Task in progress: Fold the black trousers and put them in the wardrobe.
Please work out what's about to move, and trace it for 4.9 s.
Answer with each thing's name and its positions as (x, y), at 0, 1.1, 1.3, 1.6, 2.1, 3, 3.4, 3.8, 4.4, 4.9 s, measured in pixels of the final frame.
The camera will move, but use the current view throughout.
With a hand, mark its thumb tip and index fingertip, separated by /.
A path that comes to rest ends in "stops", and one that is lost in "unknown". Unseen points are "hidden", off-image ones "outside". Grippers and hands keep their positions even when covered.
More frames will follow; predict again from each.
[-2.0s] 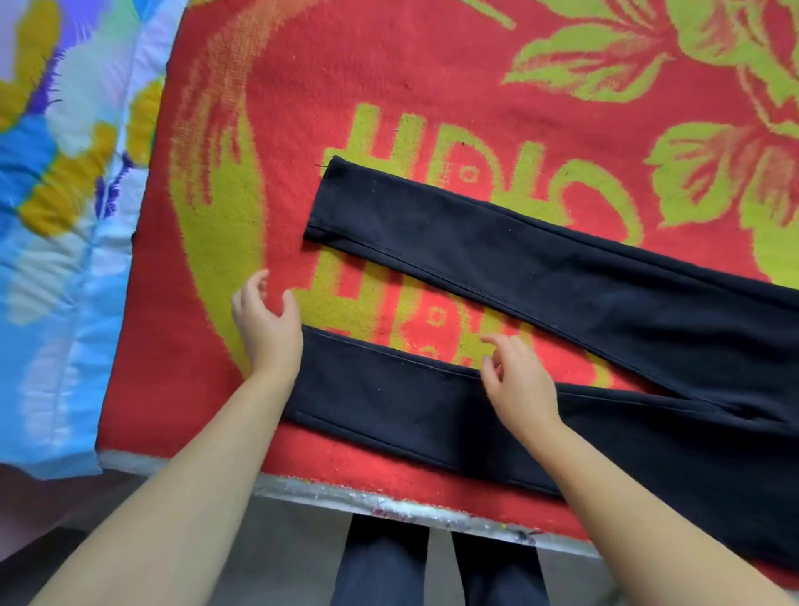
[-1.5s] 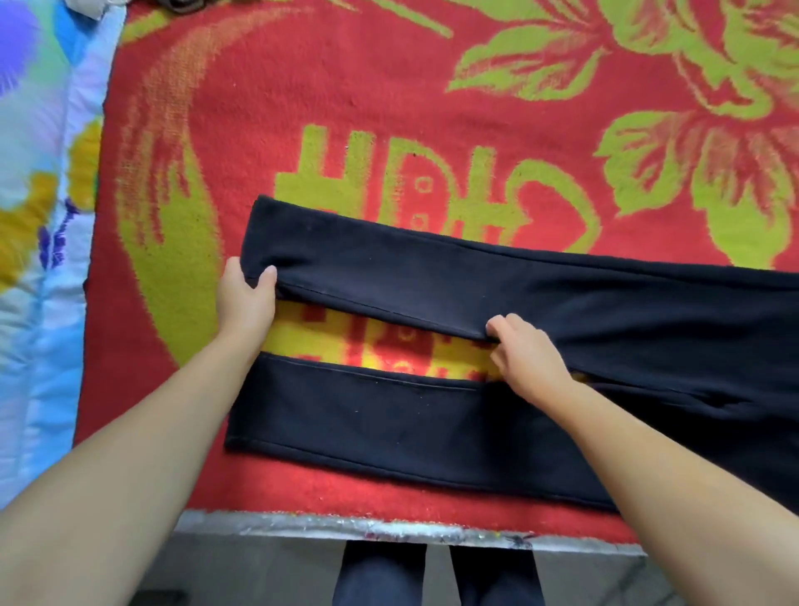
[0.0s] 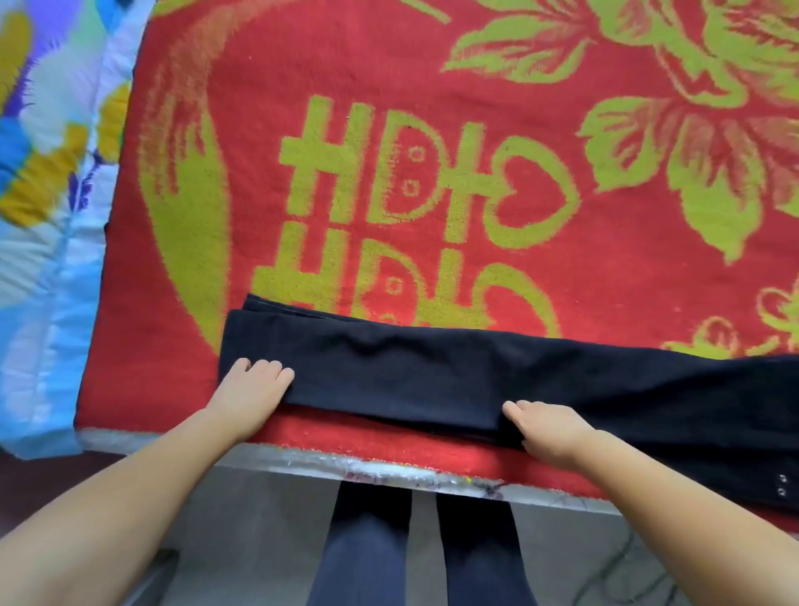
black trousers: (574, 385) (565, 391) (605, 409) (572, 405) (570, 402) (609, 402) (576, 401) (552, 390) (535, 393) (543, 390)
left hand: (250, 403)/(275, 389) (700, 418)/(697, 415) (717, 464)/(711, 467) (682, 474)/(685, 462) (694, 433)/(676, 387) (537, 429)/(519, 395) (308, 357)/(260, 341) (277, 323)/(273, 325) (275, 296)/(271, 296) (288, 317)/(284, 319)
right hand: (529, 425)/(512, 409) outside outside outside outside (637, 404)/(657, 369) (456, 393)/(474, 363) (400, 392)/(395, 357) (366, 374)/(366, 332) (361, 376)/(368, 337)

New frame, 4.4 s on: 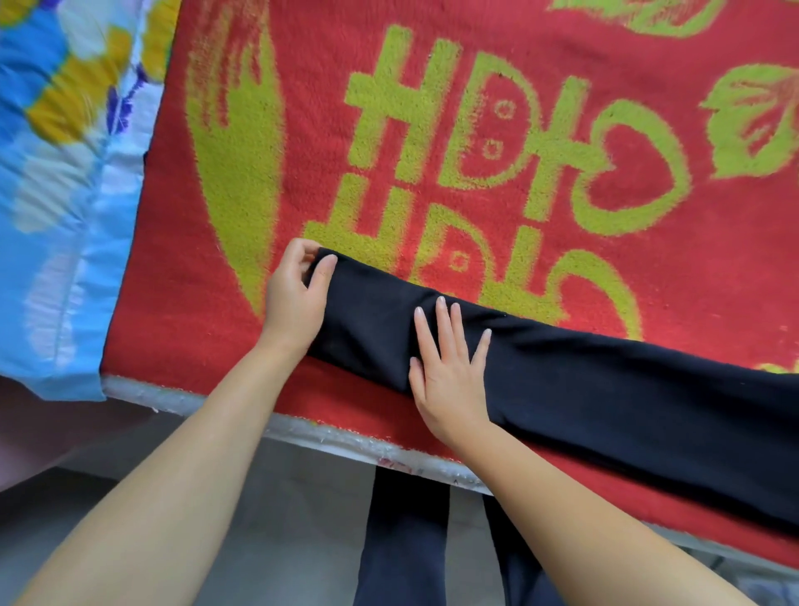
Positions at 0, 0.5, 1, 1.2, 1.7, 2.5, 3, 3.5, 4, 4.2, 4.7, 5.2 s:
black trousers: (630, 410) (633, 406) (732, 446) (774, 456) (779, 457) outside outside outside outside outside outside outside
left hand: (329, 257)/(324, 257) (336, 284)/(330, 285) (498, 366)/(485, 298) (590, 398)/(584, 354) (568, 402)/(567, 349) (702, 406)/(697, 370) (789, 462)/(776, 406) (714, 434)/(676, 380) outside outside outside outside
right hand: (417, 357)/(421, 311) (411, 359)/(421, 317) (449, 319)/(438, 319) (593, 370)/(596, 372) (663, 408)/(705, 371) (742, 393)/(677, 373) outside (796, 466)/outside outside outside outside outside

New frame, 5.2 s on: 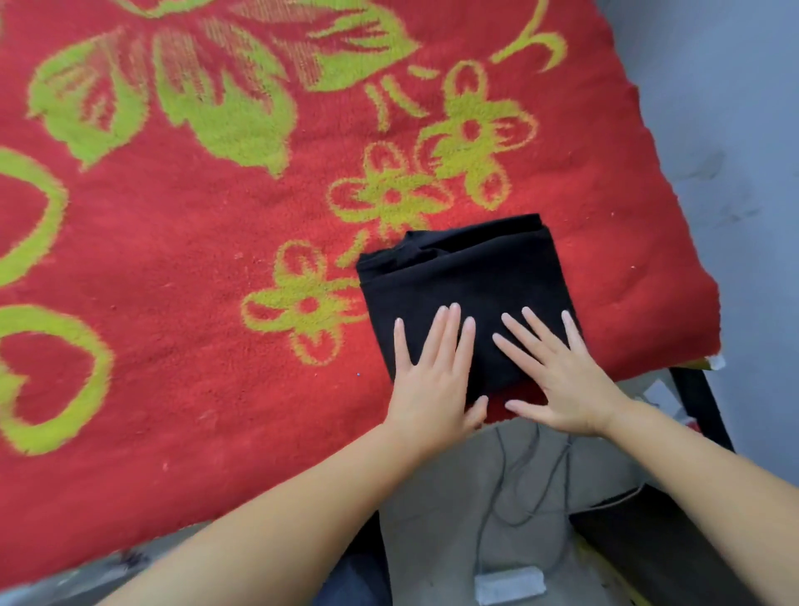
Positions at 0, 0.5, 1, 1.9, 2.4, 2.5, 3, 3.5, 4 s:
black trousers: (468, 306) (466, 296) (360, 262) outside outside outside outside outside outside
left hand: (479, 395)/(458, 321) (430, 374)/(460, 308) (301, 336)/(315, 261) unknown
right hand: (507, 404)/(492, 331) (548, 356)/(501, 309) (427, 294)/(370, 240) unknown

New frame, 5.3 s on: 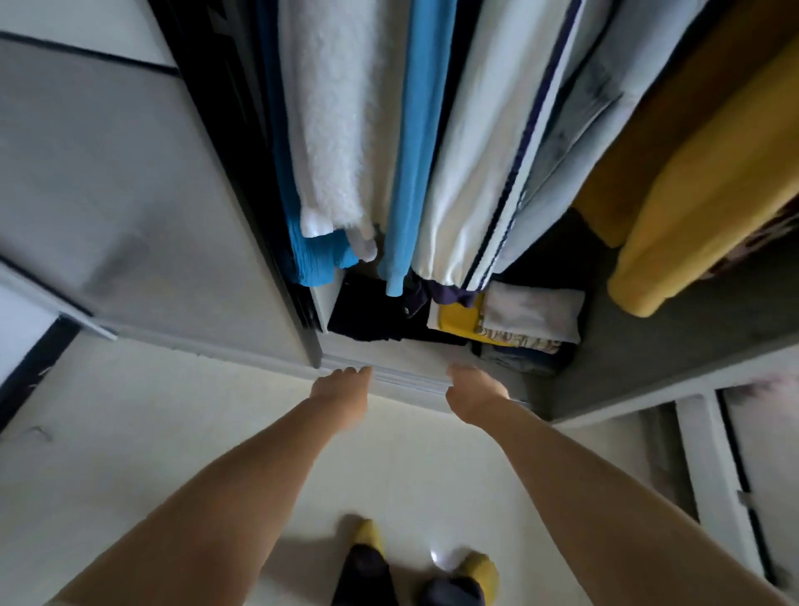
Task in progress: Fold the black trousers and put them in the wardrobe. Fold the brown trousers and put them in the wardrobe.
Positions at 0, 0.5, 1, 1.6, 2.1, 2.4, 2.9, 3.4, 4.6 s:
left hand: (352, 390)/(364, 370) (661, 513)/(669, 490) outside outside outside outside outside outside outside
right hand: (459, 385)/(450, 374) (798, 552)/(777, 517) outside outside outside outside outside outside outside

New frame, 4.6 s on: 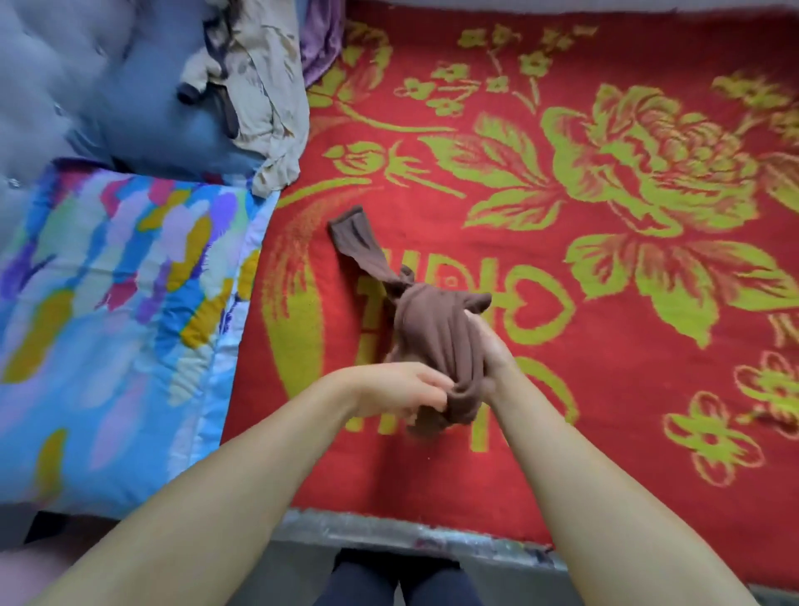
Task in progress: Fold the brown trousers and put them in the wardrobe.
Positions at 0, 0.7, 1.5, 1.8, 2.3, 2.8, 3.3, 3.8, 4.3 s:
brown trousers: (437, 337) (433, 303) (489, 331) (477, 354) (458, 266) (430, 314) (460, 265) (428, 301) (389, 253)
left hand: (449, 408)/(464, 413) (384, 318)/(408, 300) (455, 246)/(487, 162) (410, 44)/(474, 97) (442, 2)/outside outside (416, 164)/(438, 176) outside outside
right hand: (456, 308)/(428, 320) (475, 299)/(451, 289) (524, 154)/(507, 164) (498, 213)/(515, 240) (560, 115)/(553, 76) (551, 48)/(520, 39) outside outside outside

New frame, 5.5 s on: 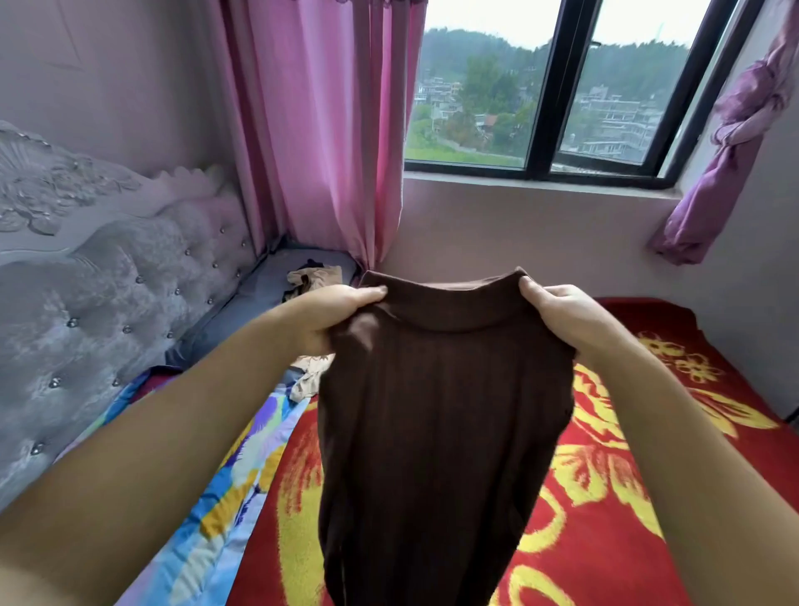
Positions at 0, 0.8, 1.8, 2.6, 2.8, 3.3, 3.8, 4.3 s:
brown trousers: (439, 437) (431, 411) (420, 370) (467, 333) (476, 293) (423, 490) (430, 489) (434, 494)
left hand: (391, 293)/(394, 313) (435, 307)/(434, 292) (363, 239)/(391, 233) (435, 199)/(441, 192) (436, 216)/(450, 202) outside (430, 584)/(437, 575) (478, 556)/(481, 528)
right hand: (513, 280)/(502, 316) (452, 320)/(424, 288) (481, 366)/(477, 374) (548, 360)/(539, 347) (563, 335)/(545, 323) outside/(489, 589) (532, 569)/(526, 556) (551, 469)/(547, 470)

